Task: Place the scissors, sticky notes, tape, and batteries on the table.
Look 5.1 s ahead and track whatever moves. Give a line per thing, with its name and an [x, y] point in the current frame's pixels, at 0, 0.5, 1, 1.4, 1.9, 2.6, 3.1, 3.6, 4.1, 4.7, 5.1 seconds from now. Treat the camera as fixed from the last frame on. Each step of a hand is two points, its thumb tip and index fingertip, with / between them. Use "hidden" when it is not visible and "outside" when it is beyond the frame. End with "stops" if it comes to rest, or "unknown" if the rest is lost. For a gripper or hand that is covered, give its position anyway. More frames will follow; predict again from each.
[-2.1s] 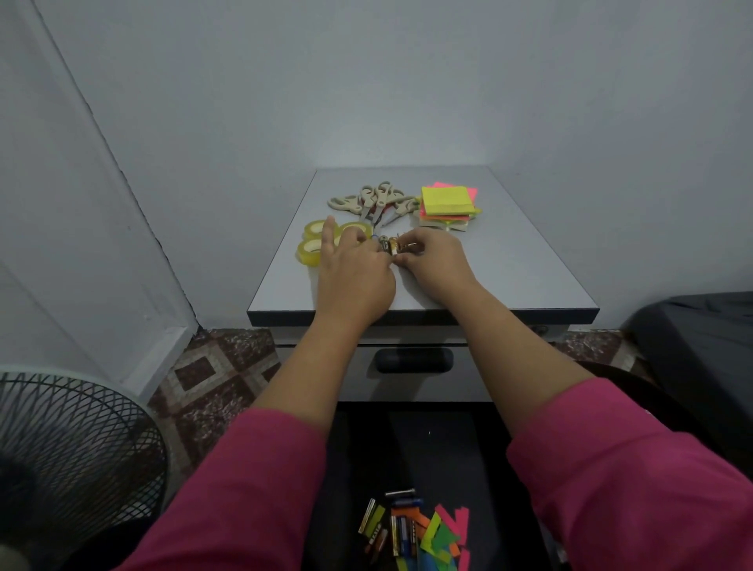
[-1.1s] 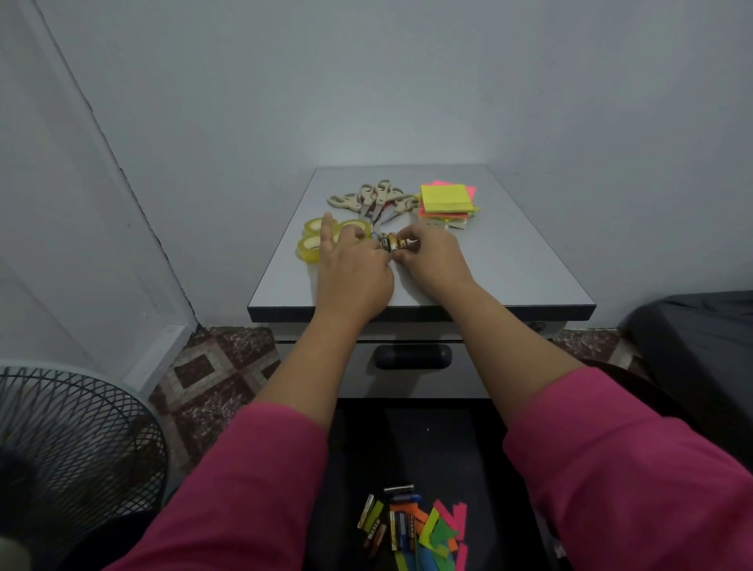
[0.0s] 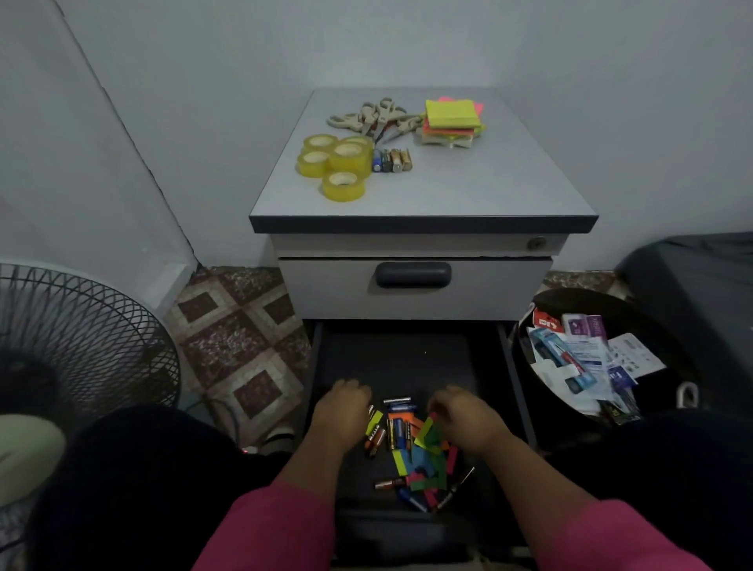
orange and white battery pair: [375, 440] [377, 433] [380, 438] [379, 413] [376, 413] [372, 409] [372, 417] [370, 410] [372, 400] [389, 192] [391, 171]
gold and blue battery pair: [395, 434] [395, 434] [394, 434] [399, 433] [395, 432] [391, 432] [381, 438] [384, 440] [392, 411] [423, 203] [414, 190]
left hand: [359, 401]/[365, 395] [382, 452]/[368, 435] [373, 441]/[367, 436] [375, 421]/[370, 424] [361, 426]/[362, 422] [360, 417]/[362, 422] [365, 421]/[361, 428] [367, 419]/[362, 426] [370, 403]/[366, 414] [382, 204]/[380, 192] [389, 183]/[378, 179]
right hand: [435, 413]/[427, 406] [396, 437]/[382, 407] [409, 436]/[388, 410] [415, 436]/[404, 412] [419, 432]/[409, 423] [422, 422]/[418, 421] [380, 448]/[380, 420] [401, 434]/[390, 422] [395, 425]/[398, 422] [419, 225]/[427, 221] [424, 195]/[432, 197]

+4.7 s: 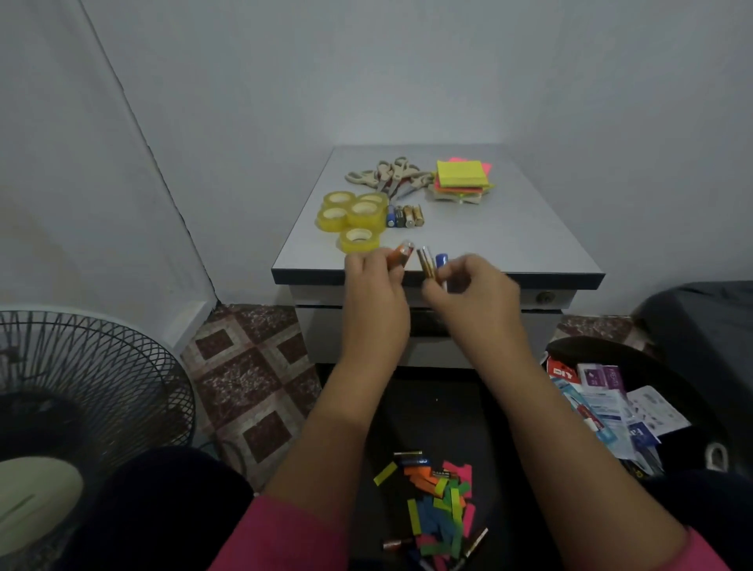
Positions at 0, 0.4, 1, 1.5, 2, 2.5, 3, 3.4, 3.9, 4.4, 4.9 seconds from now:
orange and white battery pair: [401, 253] [403, 232] [402, 240] [387, 229] stops
gold and blue battery pair: [433, 263] [425, 247] [417, 247] [408, 232] stops
left hand: [395, 262]/[393, 251] [401, 240]/[391, 236] [388, 249]/[395, 246] [381, 255]/[389, 257] [384, 250]/[385, 254] [385, 247]/[386, 244] [393, 250]/[393, 253] [396, 246]/[396, 246] [406, 286]/[408, 284] [392, 447]/[397, 430] [395, 464]/[403, 450]
right hand: [429, 283]/[436, 279] [434, 252]/[442, 252] [423, 255]/[417, 240] [412, 243]/[416, 225] [410, 242]/[410, 227] [411, 241]/[413, 227] [414, 236]/[415, 226] [415, 235]/[416, 225] [438, 261]/[437, 255] [445, 451]/[440, 443] [455, 474]/[450, 464]

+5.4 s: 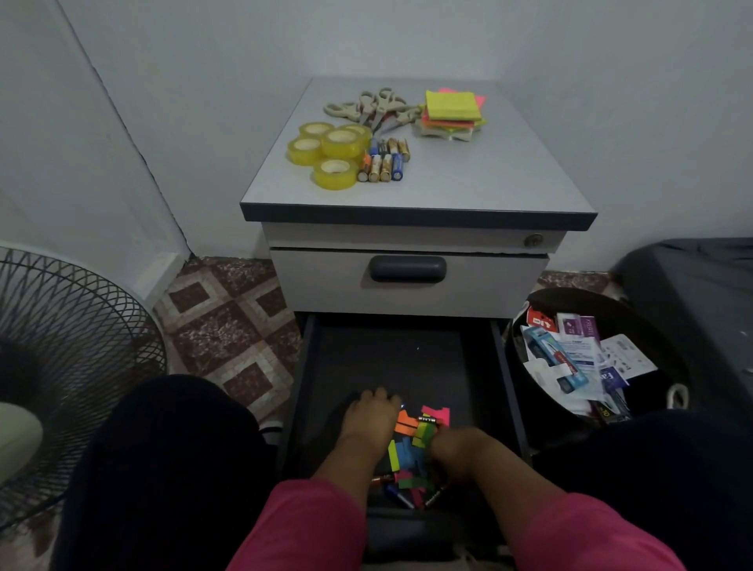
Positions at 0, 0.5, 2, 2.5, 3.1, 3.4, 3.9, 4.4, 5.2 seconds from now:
silver and blue battery pair: [401, 407] [396, 413] [398, 264] [428, 167] [430, 177] [427, 177] [420, 172] [415, 166] [415, 166]
copper and gold battery pair: hidden hidden [426, 270] [448, 176] [441, 160] [420, 154] [415, 151] stops
left hand: [379, 417]/[389, 396] [373, 414]/[384, 396] [391, 276]/[394, 264] [415, 175]/[404, 175] [425, 186]/[415, 192] [423, 191]/[414, 195] [413, 199]/[415, 196] [427, 185]/[417, 192] [432, 178]/[419, 192]
right hand: [440, 472]/[435, 465] [429, 461]/[423, 453] [429, 287]/[424, 283] [453, 182]/[466, 198] [448, 157]/[445, 169] [432, 131]/[428, 154] [430, 162]/[416, 150] [432, 150]/[419, 143] [435, 165]/[417, 147]

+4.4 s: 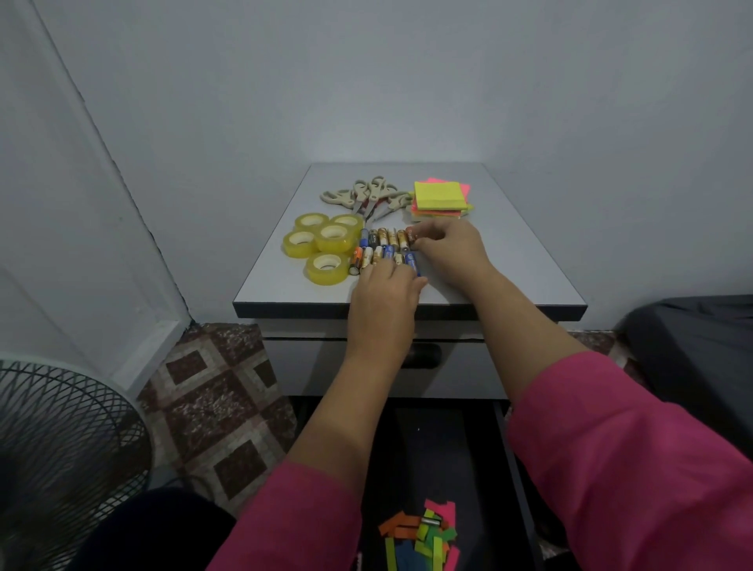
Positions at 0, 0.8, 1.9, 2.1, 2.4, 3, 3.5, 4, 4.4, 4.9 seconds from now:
blue and orange battery pair: outside outside outside outside outside hidden hidden hidden [371, 388] [366, 280]
black and orange battery pair: [431, 520] [431, 520] [431, 520] [431, 520] [431, 520] [431, 520] [433, 518] [435, 514] [409, 401] [390, 278]
left hand: [417, 279]/[407, 286] [421, 275]/[410, 284] [387, 346]/[387, 345] [374, 421]/[374, 411] [350, 570]/[338, 553] outside outside/[352, 561] [391, 563]/[383, 550] [376, 391]/[376, 413] [360, 284]/[351, 294]
right hand: [421, 240]/[409, 233] [424, 254]/[407, 238] [435, 292]/[422, 280] [425, 410]/[416, 403] outside [444, 560]/[447, 555] [446, 517]/[438, 509] [443, 518]/[441, 510] [412, 414]/[410, 399] [395, 282]/[403, 285]

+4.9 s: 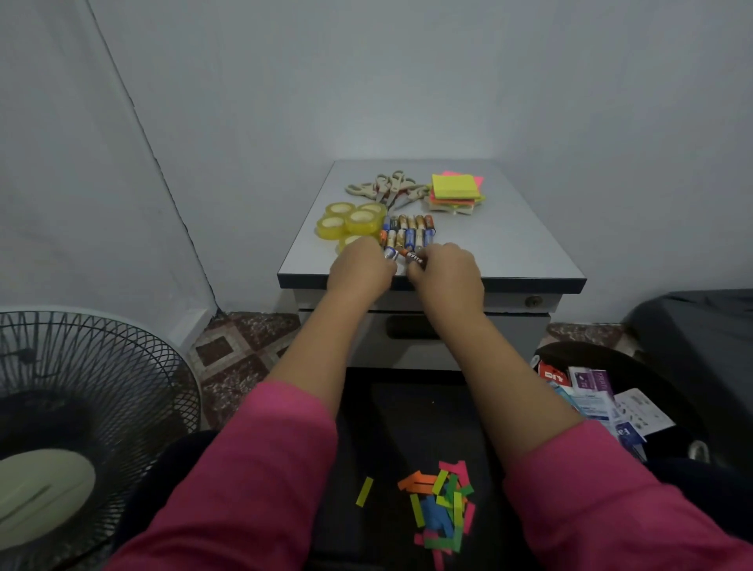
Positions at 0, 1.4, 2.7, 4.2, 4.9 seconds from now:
black and orange battery pair: [412, 255] [393, 261] stops
pile of colorful sticky flags: [440, 507] [440, 507] [440, 507] [419, 483] [421, 482]
left hand: [386, 259]/[378, 268] [379, 264]/[378, 261] [369, 493]/[355, 468] [393, 472]/[394, 461] [414, 501]/[409, 461]
right hand: [416, 257]/[423, 262] [400, 258]/[396, 249] [462, 490]/[464, 470] [427, 472]/[427, 454] [427, 483]/[430, 465]

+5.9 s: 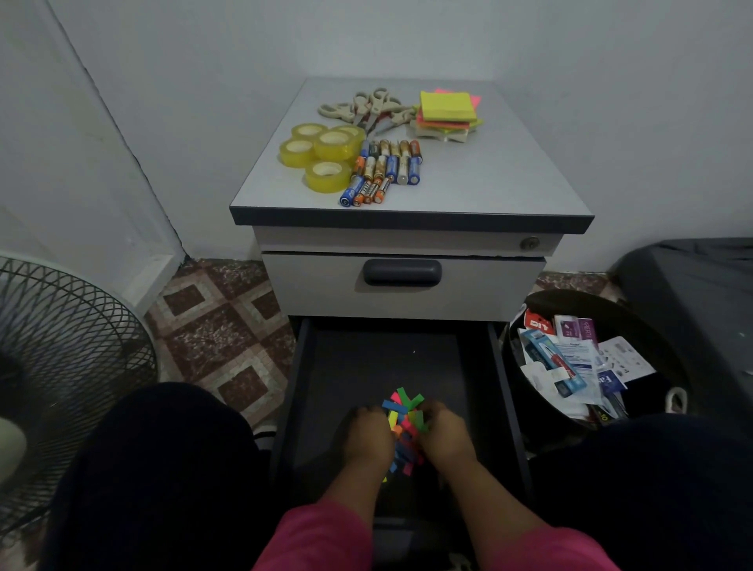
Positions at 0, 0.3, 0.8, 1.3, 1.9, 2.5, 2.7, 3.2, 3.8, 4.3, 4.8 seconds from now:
orange and yellow sticky flags: hidden [393, 415] [411, 318] [471, 172] [470, 183] stops
pink, green and yellow sticky flags: [416, 419] [416, 419] [442, 331] [494, 170] [491, 184] stops
blue sticky flags: hidden hidden hidden hidden hidden hidden hidden hidden [396, 415] [406, 402] [461, 236]
pink and yellow sticky flags: hidden hidden hidden hidden hidden hidden hidden hidden [418, 425] [426, 405] [485, 232]
left hand: [388, 428]/[380, 413] [387, 420]/[385, 425] [403, 328]/[410, 329] [469, 169]/[466, 175] [475, 167]/[468, 153] [407, 341]/[415, 333] [377, 406]/[388, 392] [394, 450]/[399, 405] [386, 421]/[388, 418] [393, 404]/[396, 409] [443, 253]/[445, 241]
right hand: [414, 424]/[412, 411] [417, 424]/[415, 414] [440, 334]/[440, 326] [499, 164]/[500, 156] [516, 145]/[517, 137] [447, 336]/[441, 334] [428, 412]/[427, 411] [410, 452]/[419, 407] [421, 422]/[422, 429] [426, 401]/[424, 403] [490, 232]/[483, 231]

